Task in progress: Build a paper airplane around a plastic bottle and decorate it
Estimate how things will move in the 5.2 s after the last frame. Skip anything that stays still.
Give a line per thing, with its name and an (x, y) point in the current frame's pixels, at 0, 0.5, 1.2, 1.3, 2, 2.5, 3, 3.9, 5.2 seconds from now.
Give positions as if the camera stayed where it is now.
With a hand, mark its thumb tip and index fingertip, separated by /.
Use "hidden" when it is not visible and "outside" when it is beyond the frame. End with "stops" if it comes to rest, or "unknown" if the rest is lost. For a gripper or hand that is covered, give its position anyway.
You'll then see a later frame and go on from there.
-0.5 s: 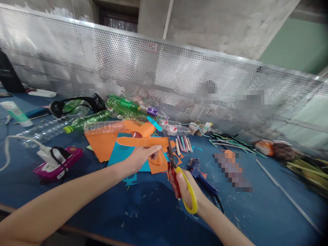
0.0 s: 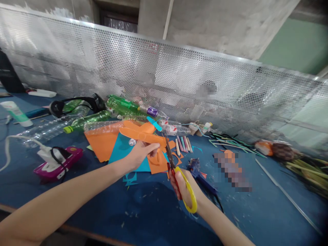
orange paper propeller strip: (143, 136) (145, 132) (149, 128) (149, 128) (150, 128) (150, 126) (152, 126) (157, 132) (156, 132)
left hand: (160, 144)/(155, 153) (158, 143)/(153, 150) (157, 140)/(154, 146) (157, 140)/(154, 146) (157, 137)/(156, 142) (157, 136)/(157, 140) (158, 138)/(157, 142) (164, 144)/(161, 149) (162, 144)/(160, 149)
right hand: (172, 169)/(174, 183) (172, 169)/(173, 183) (171, 168)/(173, 183) (171, 168)/(173, 183) (171, 168)/(175, 183) (170, 169)/(175, 184) (170, 173)/(170, 191) (173, 172)/(170, 185) (172, 172)/(173, 185)

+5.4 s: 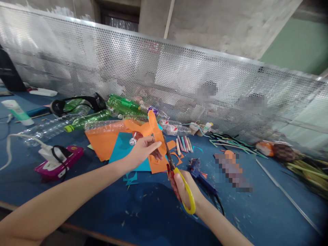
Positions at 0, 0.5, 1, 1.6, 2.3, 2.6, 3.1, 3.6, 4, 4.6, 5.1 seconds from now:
orange paper propeller strip: (157, 132) (155, 132) (155, 133) (158, 135) (161, 139) (162, 140) (162, 140) (161, 140) (161, 140) (159, 139) (158, 139)
right hand: (173, 171)/(175, 185) (172, 170)/(175, 185) (171, 170)/(175, 185) (171, 176)/(169, 190) (174, 177)/(167, 185) (175, 173)/(170, 186) (174, 173)/(171, 186) (174, 173)/(172, 186) stops

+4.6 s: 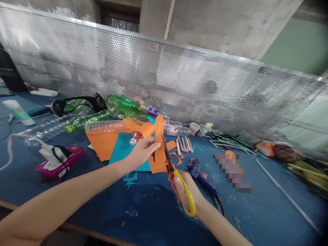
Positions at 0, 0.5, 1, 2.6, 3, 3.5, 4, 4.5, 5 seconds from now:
scissors with yellow and red handles: (172, 170) (172, 170) (171, 170) (171, 170) (174, 170) (178, 178) (178, 179) (178, 179) (178, 175)
orange paper propeller strip: (159, 139) (158, 139) (158, 139) (158, 140) (163, 146) (166, 150) stops
left hand: (162, 143)/(164, 147) (160, 139)/(160, 147) (160, 139)/(162, 146) (160, 139)/(162, 146) (165, 144)/(163, 154) (168, 149)/(168, 161) (169, 150)/(167, 164) (168, 149)/(167, 162) (166, 147)/(160, 160)
right hand: (171, 174)/(173, 186) (170, 176)/(174, 186) (170, 176)/(173, 186) (170, 176)/(174, 187) (173, 178)/(166, 183) (176, 175)/(164, 181) (176, 172)/(171, 187) (177, 172)/(171, 183) (175, 172)/(174, 187)

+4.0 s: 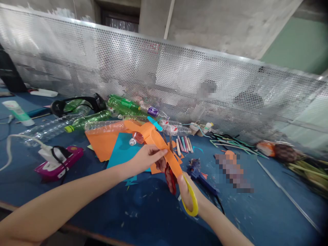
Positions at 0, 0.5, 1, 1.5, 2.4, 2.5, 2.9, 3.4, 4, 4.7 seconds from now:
scissors with yellow and red handles: (178, 180) (178, 180) (178, 176) (175, 171) (175, 171) (175, 171) (173, 170) (171, 162) (168, 156) (166, 154)
orange paper propeller strip: (167, 150) (166, 150) (165, 150) (163, 149) (163, 149) (163, 149) (162, 148) (160, 148) (153, 145) (158, 154)
left hand: (169, 150)/(167, 164) (167, 149)/(167, 162) (165, 147)/(160, 160) (163, 146)/(160, 156) (164, 145)/(158, 156) (164, 145)/(157, 156) (163, 144)/(159, 155) (162, 147)/(163, 151) (156, 142)/(158, 141) (163, 154)/(163, 154)

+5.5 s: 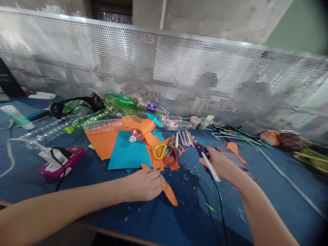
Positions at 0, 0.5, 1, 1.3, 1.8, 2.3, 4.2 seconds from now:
orange paper propeller strip: (162, 183) (153, 177) stops
dark blue hot glue gun: (203, 153) (179, 157) (176, 164) (171, 167) (172, 167) (172, 169) (189, 153)
left hand: (161, 184)/(164, 181) (153, 193)/(155, 181) (155, 201)/(157, 181) (156, 196)/(155, 181) (155, 193)/(156, 180) (155, 194)/(155, 180) (138, 132)/(140, 126)
right hand: (199, 159)/(200, 158) (179, 166)/(188, 177) (176, 178)/(181, 185) (174, 179)/(176, 186) (173, 179)/(178, 191) (173, 181)/(187, 199) (183, 156)/(186, 168)

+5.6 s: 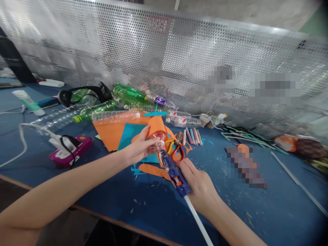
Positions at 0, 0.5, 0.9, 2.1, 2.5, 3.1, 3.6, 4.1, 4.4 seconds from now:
dark blue hot glue gun: (174, 172) (178, 170) (178, 171) (175, 173) (174, 174) (177, 170) (192, 159) (201, 166) (201, 166)
right hand: (177, 174)/(175, 173) (181, 171)/(180, 174) (182, 172)/(180, 173) (177, 174)/(176, 174) (178, 175)/(173, 171) (182, 172)/(180, 174) (198, 168)/(197, 163) (204, 164)/(204, 160) (169, 180)/(170, 174)

